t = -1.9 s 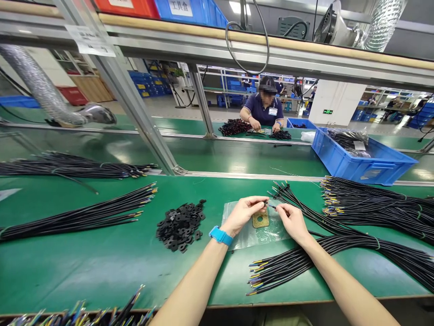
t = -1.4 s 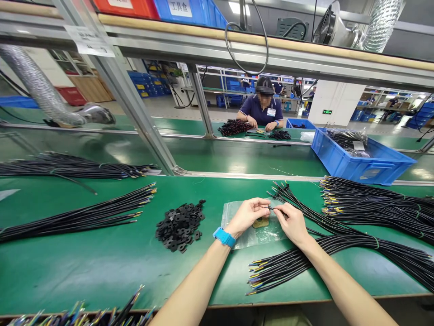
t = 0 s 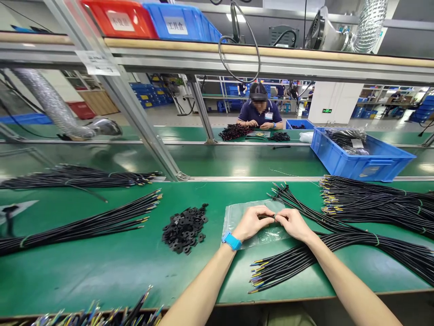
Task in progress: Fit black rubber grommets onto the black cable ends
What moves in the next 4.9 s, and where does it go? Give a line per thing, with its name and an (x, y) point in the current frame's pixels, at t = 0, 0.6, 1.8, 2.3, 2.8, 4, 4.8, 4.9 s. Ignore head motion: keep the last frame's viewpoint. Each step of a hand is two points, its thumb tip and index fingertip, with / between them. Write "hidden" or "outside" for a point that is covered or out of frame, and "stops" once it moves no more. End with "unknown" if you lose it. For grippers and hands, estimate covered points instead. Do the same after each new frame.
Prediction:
black cable with colored wire tips: (321, 234) (320, 231) hidden hidden (300, 220) hidden hidden hidden
black cable with colored wire tips: hidden hidden hidden hidden hidden (324, 239) (319, 230) (317, 228)
black rubber grommet: (274, 217) (274, 211) hidden hidden (272, 204) hidden hidden hidden
right hand: (276, 216)/(278, 227) (277, 211)/(274, 218) unknown

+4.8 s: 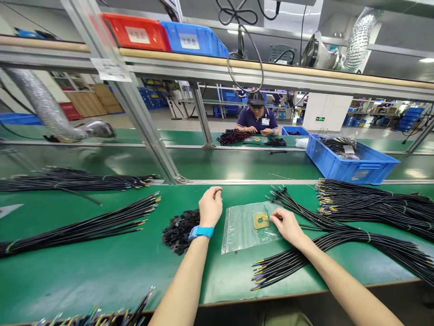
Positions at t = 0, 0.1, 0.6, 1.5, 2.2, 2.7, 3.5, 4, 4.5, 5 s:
black rubber grommet: hidden (228, 186) (251, 193) (265, 203) (267, 205) (269, 205) (273, 210) (273, 207) (276, 214) (274, 210)
left hand: (221, 190)/(224, 189) (232, 186)/(231, 184) (253, 194)/(254, 192) (266, 202)/(270, 201) (268, 204)/(272, 204) (269, 206)/(273, 204) (274, 213)/(275, 212) (272, 210)/(272, 209) (277, 216)/(280, 217) (276, 209)/(274, 200)
right hand: (272, 216)/(272, 221) (271, 219)/(270, 223) (273, 216)/(271, 219) (276, 211)/(272, 214) (279, 208)/(275, 212) (281, 208)/(276, 209) (277, 211)/(273, 215) (277, 209)/(275, 211) (277, 214)/(275, 223) (278, 210)/(275, 213)

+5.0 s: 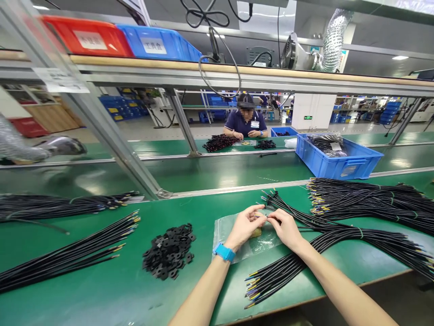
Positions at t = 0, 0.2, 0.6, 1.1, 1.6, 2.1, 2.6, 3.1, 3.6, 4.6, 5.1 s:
black cable with colored wire tips: (312, 230) (313, 230) (323, 221) hidden hidden hidden hidden hidden hidden hidden hidden
black cable with colored wire tips: hidden hidden hidden (317, 245) (311, 232) (311, 234) (311, 235) (312, 234) (311, 234) (312, 236) (313, 232)
black rubber grommet: (267, 217) (269, 216) (280, 198) hidden hidden hidden hidden hidden hidden hidden hidden
black rubber grommet: hidden hidden hidden hidden hidden hidden (246, 209) (254, 213) (254, 214) (263, 224) (263, 219)
left hand: (268, 216)/(266, 206) (269, 219)/(269, 207) (218, 207)/(214, 209) (200, 220)/(204, 221) (213, 217)/(220, 212) (215, 216)/(220, 215) (246, 211)/(245, 205) (253, 214)/(254, 213) (254, 217)/(251, 216) (261, 225)/(264, 224) (261, 221)/(263, 219)
right hand: (271, 216)/(268, 220) (273, 218)/(270, 222) (283, 201)/(285, 198) (269, 264)/(272, 270) (265, 230)/(263, 233) (266, 224)/(264, 229) (268, 220)/(264, 226) (268, 219)/(264, 223) (268, 219)/(265, 223) (267, 224)/(268, 233) (266, 220)/(264, 220)

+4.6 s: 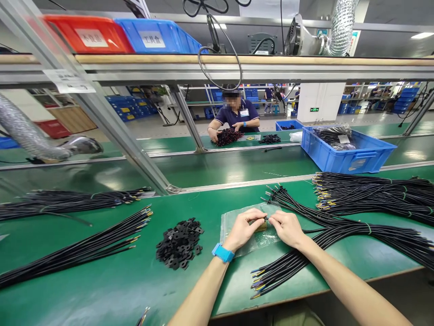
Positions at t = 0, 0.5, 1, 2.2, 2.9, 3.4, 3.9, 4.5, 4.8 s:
black cable with colored wire tips: (316, 231) (317, 227) (316, 227) (322, 219) hidden hidden hidden hidden hidden
black cable with colored wire tips: hidden hidden hidden hidden (320, 237) (315, 224) stops
black rubber grommet: (267, 218) (266, 214) (269, 219) (274, 196) hidden hidden hidden hidden hidden
left hand: (264, 220)/(268, 218) (264, 216)/(267, 214) (268, 219)/(273, 218) (234, 205)/(234, 197) (199, 229)/(202, 230) unknown
right hand: (271, 218)/(271, 228) (270, 215)/(268, 214) (271, 216)/(270, 225) (277, 197)/(275, 199) (275, 266)/(277, 266) (268, 218)/(266, 219) (270, 224)/(272, 228) (273, 211)/(269, 214) (272, 211)/(269, 214)

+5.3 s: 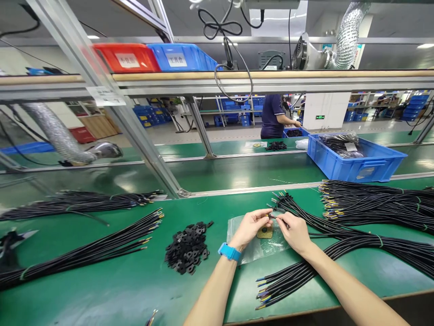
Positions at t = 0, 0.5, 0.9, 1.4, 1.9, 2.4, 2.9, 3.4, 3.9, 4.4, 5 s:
black cable with colored wire tips: (324, 236) (323, 236) (323, 236) (324, 236) (324, 236) (323, 237) (324, 237) (329, 234) hidden hidden (332, 227)
black cable with colored wire tips: hidden hidden hidden hidden hidden hidden hidden hidden (321, 257) (325, 248) (312, 249)
black rubber grommet: (270, 215) (274, 219) (275, 221) (274, 220) (274, 221) (275, 219) (276, 224) (279, 209) hidden hidden (282, 202)
left hand: (270, 218)/(272, 210) (274, 223)/(278, 218) (277, 224)/(282, 219) (273, 220)/(273, 217) (275, 225)/(273, 217) (274, 218)/(271, 208) (276, 225)/(275, 221) (238, 209)/(237, 207) (223, 215)/(225, 214) (233, 211)/(236, 208) (239, 213)/(241, 210)
right hand: (279, 219)/(276, 220) (279, 221)/(276, 226) (278, 221)/(274, 227) (278, 220)/(276, 226) (278, 222)/(277, 228) (278, 220)/(275, 225) (279, 223)/(276, 230) (282, 212)/(279, 214) (273, 260)/(274, 257) (276, 228)/(274, 231) (283, 206)/(285, 209)

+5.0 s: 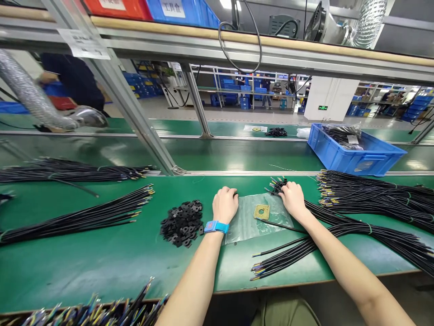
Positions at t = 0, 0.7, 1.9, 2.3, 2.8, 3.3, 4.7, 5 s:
black cable with colored wire tips: (325, 215) (318, 224) hidden hidden hidden hidden hidden hidden
black cable with colored wire tips: (305, 232) (305, 232) (321, 231) (321, 232) (323, 231) (324, 230) (320, 228) (319, 228)
black rubber grommet: (280, 187) (272, 206) hidden hidden hidden hidden hidden hidden
black rubber grommet: (236, 193) (235, 195) (236, 192) (235, 191) (263, 196) (265, 196) (272, 207) (274, 207)
left hand: (236, 194)/(238, 192) (273, 209)/(270, 206) (236, 191)/(237, 193) (234, 189)/(236, 191) (263, 196)/(264, 191) (264, 197)/(265, 193) (273, 210)/(271, 208) (273, 211)/(273, 211)
right hand: (280, 191)/(282, 194) (274, 206)/(271, 211) (275, 211)/(270, 212) (274, 215)/(273, 219) (278, 203)/(273, 206) (277, 205)/(272, 208) (276, 208)/(273, 217) (276, 208)/(275, 217)

